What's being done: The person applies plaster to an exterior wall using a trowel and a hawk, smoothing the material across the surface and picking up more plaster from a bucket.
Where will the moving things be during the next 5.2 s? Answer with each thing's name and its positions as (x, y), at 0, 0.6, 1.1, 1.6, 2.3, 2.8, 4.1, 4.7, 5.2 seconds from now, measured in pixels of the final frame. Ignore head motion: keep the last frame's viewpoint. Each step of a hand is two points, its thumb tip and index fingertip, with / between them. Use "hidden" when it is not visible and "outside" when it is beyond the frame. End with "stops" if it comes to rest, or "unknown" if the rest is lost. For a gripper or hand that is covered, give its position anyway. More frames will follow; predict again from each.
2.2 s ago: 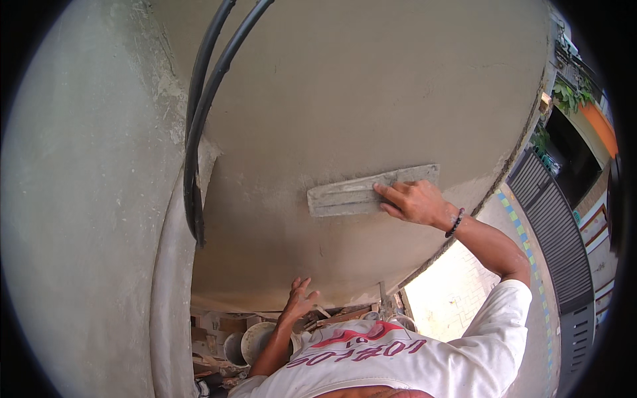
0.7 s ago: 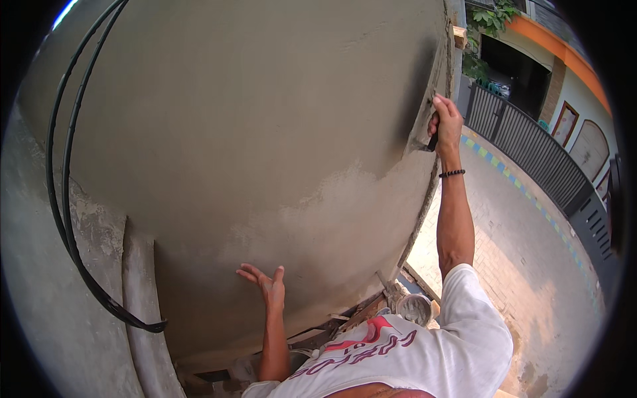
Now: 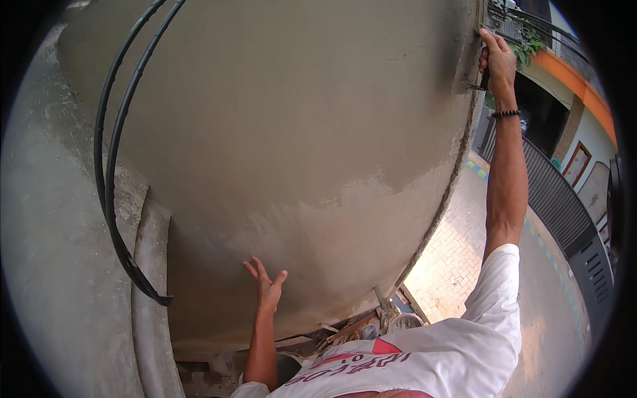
rectangular steel finishing trowel: (470, 52) (305, 189) (322, 65) (310, 224) (382, 95) (435, 128) (325, 279) (290, 319) (267, 385)
left hand: (285, 271)/(253, 258) (285, 269)/(259, 258) (302, 305)/(289, 297) (252, 274)/(270, 276) (244, 272)/(260, 263) (242, 271)/(258, 262) (294, 310)/(301, 311) (304, 327)/(308, 327) (273, 388)/(272, 391)
right hand: (482, 31)/(480, 32) (318, 199)/(315, 184) (306, 50)/(309, 32) (319, 232)/(315, 221) (390, 94)/(403, 88) (441, 129)/(444, 128) (335, 287)/(336, 276) (310, 331)/(304, 322) (314, 346)/(310, 343)

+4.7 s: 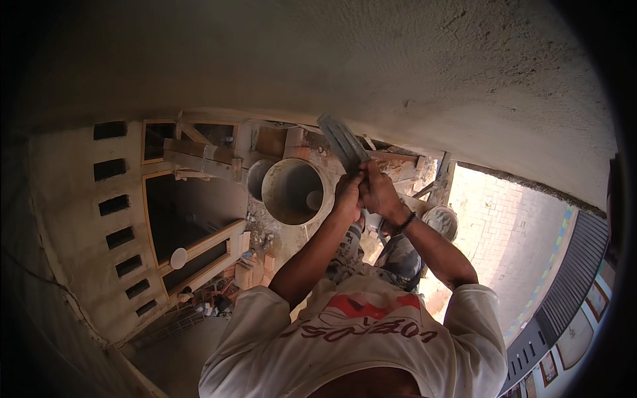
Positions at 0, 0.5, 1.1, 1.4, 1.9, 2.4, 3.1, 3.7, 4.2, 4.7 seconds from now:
rectangular steel finishing trowel: (346, 147) (270, 209) (293, 275) (302, 289) (283, 273) (247, 233) (402, 161) (597, 199) (595, 188) (594, 193)
small blue and white plastic tub: (315, 200) (315, 200) (324, 200) (318, 201) (315, 179) (287, 182) (511, 211) hidden hidden hidden
left hand: (359, 169)/(363, 169) (274, 217)/(272, 219) (300, 282)/(299, 284) (308, 294)/(307, 296) (291, 280)/(289, 281) (264, 246)/(254, 246) (359, 176)/(358, 152) (585, 179)/(597, 165) (583, 166)/(591, 151) (584, 165)/(595, 153)
right hand: (363, 184)/(364, 166) (351, 186)/(349, 179) (321, 194)/(324, 191) (319, 197)/(321, 195) (317, 183)/(319, 181) (302, 191)/(301, 185) (487, 246)/(500, 244) unknown

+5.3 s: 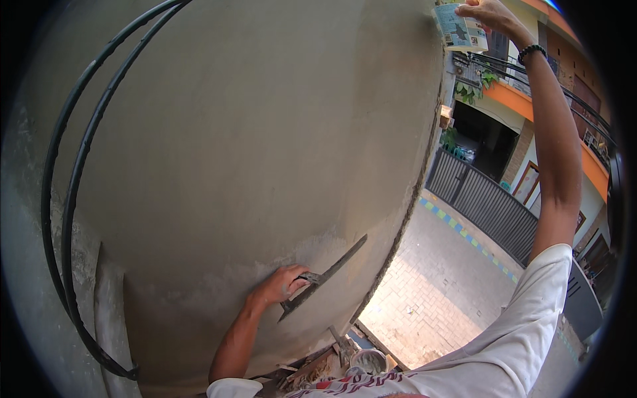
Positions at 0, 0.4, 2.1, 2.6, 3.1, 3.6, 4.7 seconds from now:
rectangular steel finishing trowel: (321, 279) (325, 278) (317, 279) (321, 280) (324, 281) (329, 274) (318, 296)
small blue and white plastic tub: (461, 28) (472, 67) hidden hidden hidden (460, 18) (363, 165)
left hand: (307, 282)/(309, 272) (312, 280)/(315, 272) (312, 284)/(305, 280) (310, 289)/(305, 280) (315, 287)/(311, 281) (314, 283)/(312, 278) (307, 304)/(302, 299)
right hand: (464, 12)/(473, 17) (478, 40)/(490, 49) unknown

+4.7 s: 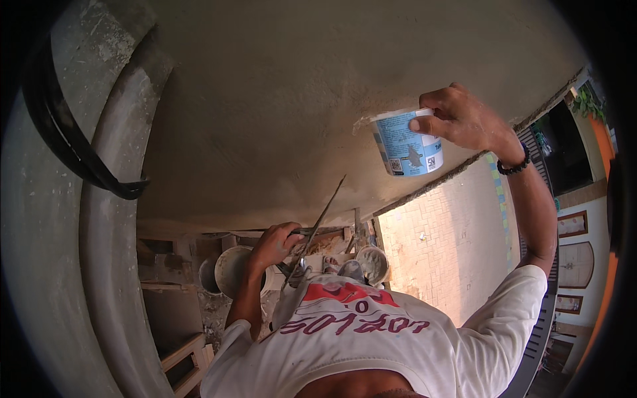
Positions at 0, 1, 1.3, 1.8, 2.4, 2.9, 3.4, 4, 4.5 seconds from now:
rectangular steel finishing trowel: (314, 232) (248, 246) (229, 257) (202, 270) (241, 268) (312, 245) (347, 240) (364, 244) (361, 247)
small blue and white plastic tub: (408, 142) (323, 161) (342, 157) (266, 234) (267, 265) hidden hidden hidden hidden
rounded scooping trowel with wooden handle: hidden hidden hidden hidden (368, 268) (368, 268) (372, 266) (382, 259) (374, 267)
left hand: (300, 236)/(299, 228) (239, 256)/(238, 251) (221, 266)/(224, 262) (201, 275)/(201, 273) (240, 271)/(237, 268) (309, 239)/(310, 242) (345, 235)/(348, 238) (363, 244)/(364, 244) (360, 243)/(363, 245)
right hand: (419, 119)/(438, 122) (330, 140)/(340, 145) (352, 144)/(359, 151) (274, 246)/(274, 241) (278, 255)/(277, 250) (365, 286)/(367, 286) (367, 278)/(371, 281) (384, 275)/(386, 275) (374, 282)/(374, 281)

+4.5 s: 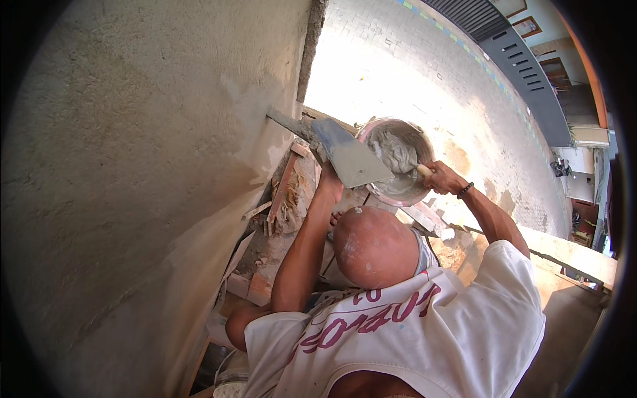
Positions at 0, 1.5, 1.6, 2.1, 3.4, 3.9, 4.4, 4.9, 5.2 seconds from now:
rectangular steel finishing trowel: (348, 155) (373, 143) (368, 141) (362, 136) (441, 140) (544, 133) outside hidden hidden
rounded scooping trowel with wooden handle: (411, 164) (424, 142) (420, 142) (461, 115) hidden hidden hidden hidden (549, 368)
left hand: (340, 153)/(347, 149) (385, 156)/(386, 145) (384, 158)/(386, 145) (377, 149)/(376, 135) (464, 173)/(454, 119) unknown
right hand: (427, 183)/(424, 179) (445, 196)/(441, 167) (441, 199)/(439, 168) (459, 191)/(463, 160) (469, 190)/(445, 166) (532, 161)/(498, 113) (460, 32)/outside outside unknown

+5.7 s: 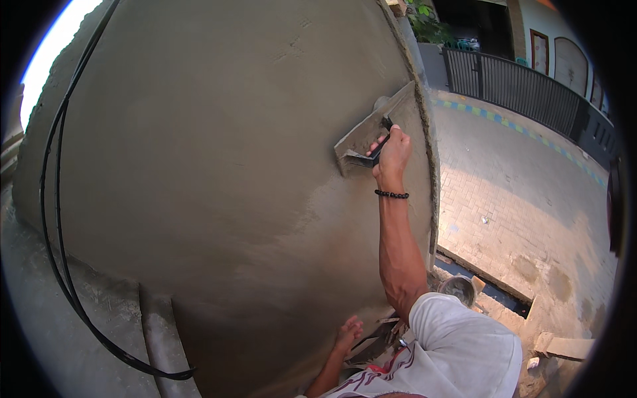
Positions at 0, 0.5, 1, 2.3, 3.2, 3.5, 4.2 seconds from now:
rectangular steel finishing trowel: (374, 129) (336, 73) (287, 34) (375, 152) (145, 81) (199, 102) outside
left hand: (358, 324)/(355, 317) (357, 322)/(355, 316) (355, 328)/(353, 323) (355, 332)/(353, 327) (349, 314)/(346, 309) (353, 314)/(349, 309) (353, 328)/(350, 326)
right hand: (396, 124)/(391, 130) (364, 58)/(360, 64) (309, 12)/(308, 20) (395, 148)/(387, 153) (149, 44)/(158, 64) (235, 49)/(209, 81) outside

